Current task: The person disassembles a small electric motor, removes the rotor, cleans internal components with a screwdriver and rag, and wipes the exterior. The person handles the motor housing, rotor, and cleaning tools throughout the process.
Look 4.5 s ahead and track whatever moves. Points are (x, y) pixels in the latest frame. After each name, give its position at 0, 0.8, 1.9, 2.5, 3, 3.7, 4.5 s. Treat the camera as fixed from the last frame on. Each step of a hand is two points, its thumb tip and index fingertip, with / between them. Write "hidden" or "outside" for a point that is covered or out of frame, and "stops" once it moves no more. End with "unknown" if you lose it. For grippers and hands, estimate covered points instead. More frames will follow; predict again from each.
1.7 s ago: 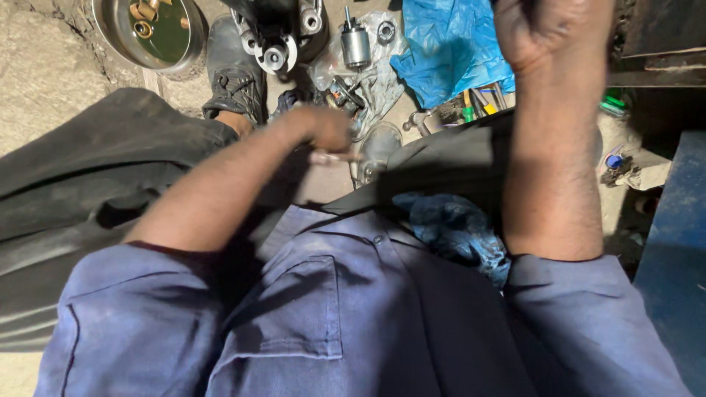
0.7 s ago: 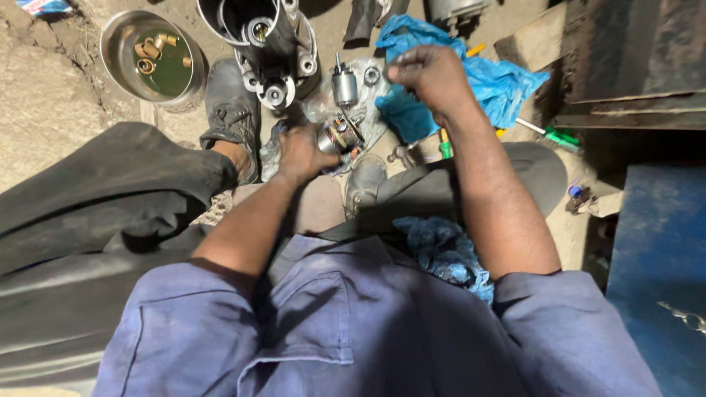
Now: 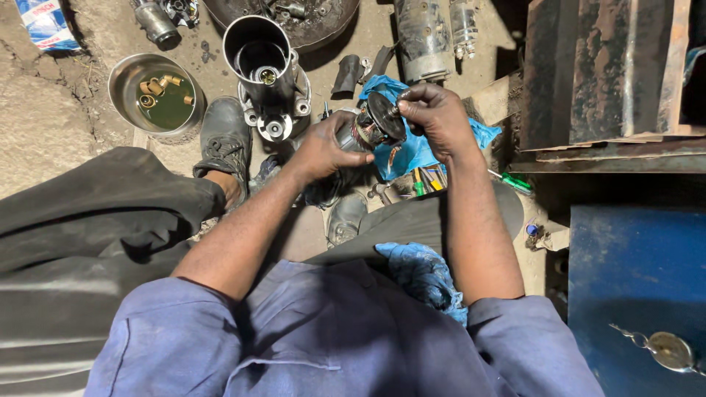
motor rotor with black end cap: (367, 125) (369, 119) (371, 118) (372, 120) (375, 123) (382, 117) (402, 111)
left hand: (370, 161)/(358, 121) (371, 156)/(357, 113) (372, 154)/(357, 107) (372, 156)/(360, 107) (374, 160)/(363, 111) (373, 158)/(381, 117) (392, 156)/(403, 105)
right hand: (401, 106)/(402, 100) (437, 90)/(439, 68) (408, 99)/(407, 95) (406, 109)/(401, 96) (411, 118)/(407, 99) (420, 109)/(423, 87) (439, 110)/(453, 81)

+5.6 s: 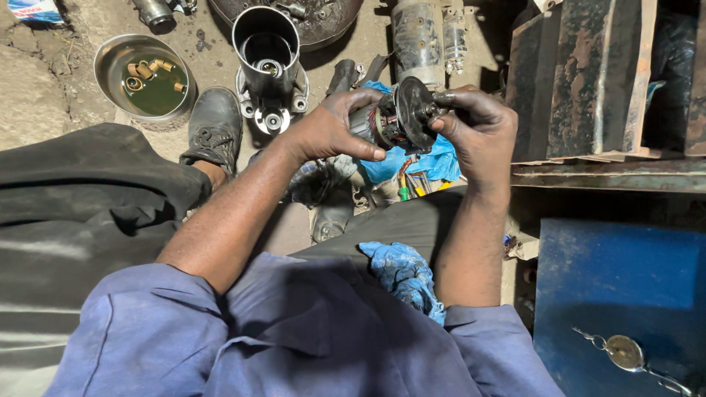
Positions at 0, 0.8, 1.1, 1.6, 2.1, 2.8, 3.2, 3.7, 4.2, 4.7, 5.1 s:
motor rotor with black end cap: (395, 119) (388, 126) (385, 125) (380, 130) (316, 169) (283, 180) (270, 186) (267, 187) (267, 184) (273, 178) hidden
left hand: (381, 159)/(388, 116) (376, 166)/(384, 115) (370, 167)/(388, 116) (369, 169)/(384, 117) (309, 196)/(311, 167) (283, 204)/(275, 200) (260, 208)/(247, 204) (263, 210)/(254, 184) (258, 200)/(251, 166) (261, 193)/(251, 170) (281, 246)/(254, 217)
right hand: (431, 122)/(442, 100) (418, 131)/(427, 108) (413, 140)/(424, 102) (450, 86)/(438, 75) (424, 99)/(431, 85) (385, 116)/(395, 102) (376, 119)/(383, 106) (364, 122)/(371, 108) (325, 192)/(313, 184) (318, 171)/(317, 145) (349, 79)/(342, 64)

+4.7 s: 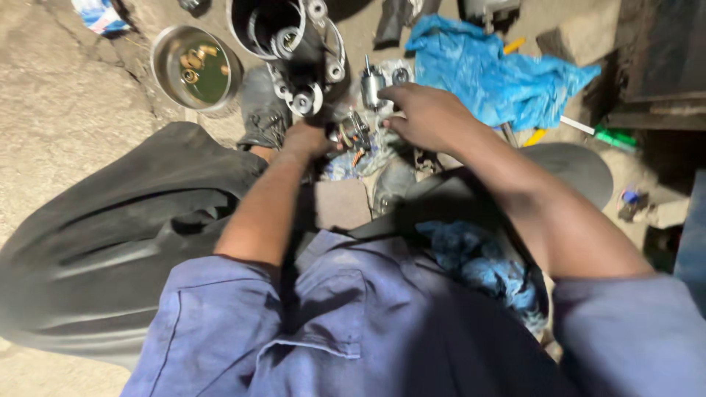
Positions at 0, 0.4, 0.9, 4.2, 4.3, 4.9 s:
motor rotor with black end cap: (347, 132) hidden hidden (369, 137) (368, 137) (359, 135)
left hand: (337, 149)/(326, 127) (349, 210)/(323, 182) (268, 18)/(244, 4) (354, 152)/(351, 116) (357, 155)/(350, 118) (357, 154)/(353, 123)
right hand: (388, 122)/(385, 92) (416, 1)/outside outside unknown

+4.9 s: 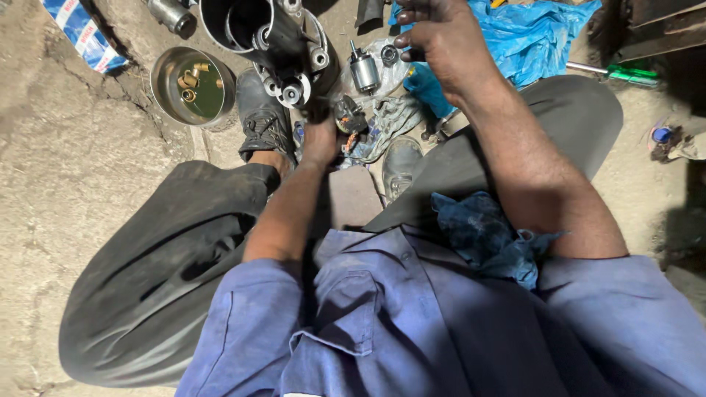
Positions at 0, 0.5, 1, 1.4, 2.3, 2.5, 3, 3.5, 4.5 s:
motor rotor with black end cap: (345, 117) (350, 136) (349, 146) (343, 141) (354, 137) (353, 136) (352, 139) (322, 115) (480, 35)
left hand: (347, 137)/(338, 106) (350, 158)/(336, 117) (363, 166)/(337, 115) (360, 156)/(329, 117) (369, 162)/(338, 122) (375, 168)/(336, 123) (373, 170)/(336, 125) (357, 156)/(308, 106) (411, 93)/(385, 33)
right hand: (405, 40)/(400, 11) (388, 42)/outside (389, 139)/(384, 90) (354, 160)/(367, 97) (359, 147)/(378, 81) (364, 147)/(385, 71) (362, 148)/(383, 72) (455, 48)/outside unknown

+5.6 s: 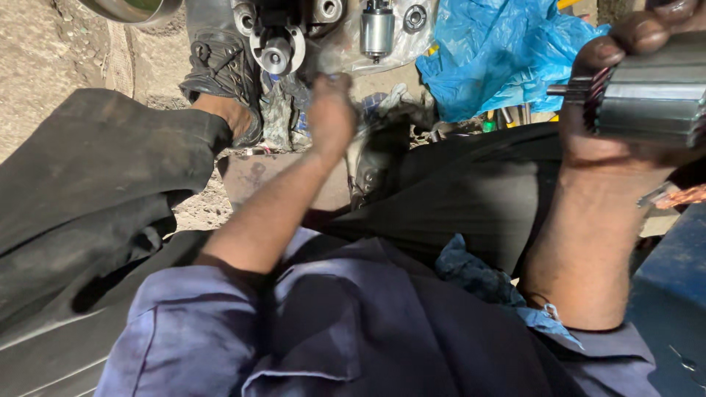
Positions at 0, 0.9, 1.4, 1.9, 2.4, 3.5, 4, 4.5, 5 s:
dirty grey patterned rag: (342, 110) (307, 113) (307, 113) (307, 113) (339, 114) (363, 102) (216, 169) (137, 215) (252, 82)
blue plastic bag: (502, 55) (502, 55) (502, 55) (502, 55) (502, 55) (502, 55) (502, 55) (502, 55) (516, 45)
clear plastic bag: (370, 46) (370, 46) (374, 42) (389, 35) stops
left hand: (342, 100)/(350, 84) (375, 73)/(355, 59) (365, 51)/(358, 50) (410, 64)/(403, 58) (336, 104)/(341, 86) (330, 114)/(334, 97) (75, 232)/(114, 215) (124, 274)/(157, 236) (473, 83)/(453, 38)

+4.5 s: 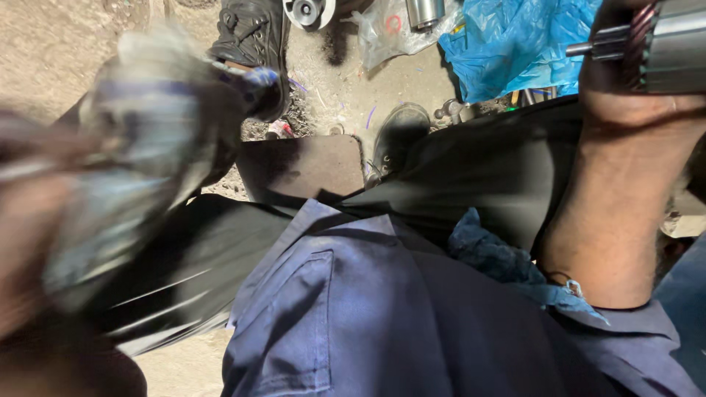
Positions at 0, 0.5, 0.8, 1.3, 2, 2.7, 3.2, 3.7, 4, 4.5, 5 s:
motor rotor with black end cap: hidden hidden hidden hidden hidden hidden outside (682, 53) (640, 48) (592, 56) outside
dirty grey patterned rag: (149, 154) (270, 45) stops
blue plastic bag: (516, 46) (544, 29) (593, 27) (561, 24) stops
silver cylindrical solenoid: (425, 12) (425, 12) (425, 12) (425, 12) (432, 16) (386, 45) outside (413, 7) stops
left hand: (130, 200)/(167, 176) (497, 75)/(478, 28) (573, 89)/(625, 41) (390, 91)/(397, 57) (452, 43)/(424, 7) (404, 71)/(382, 43) (417, 49)/(426, 22) (422, 46)/(425, 38) outside outside outside

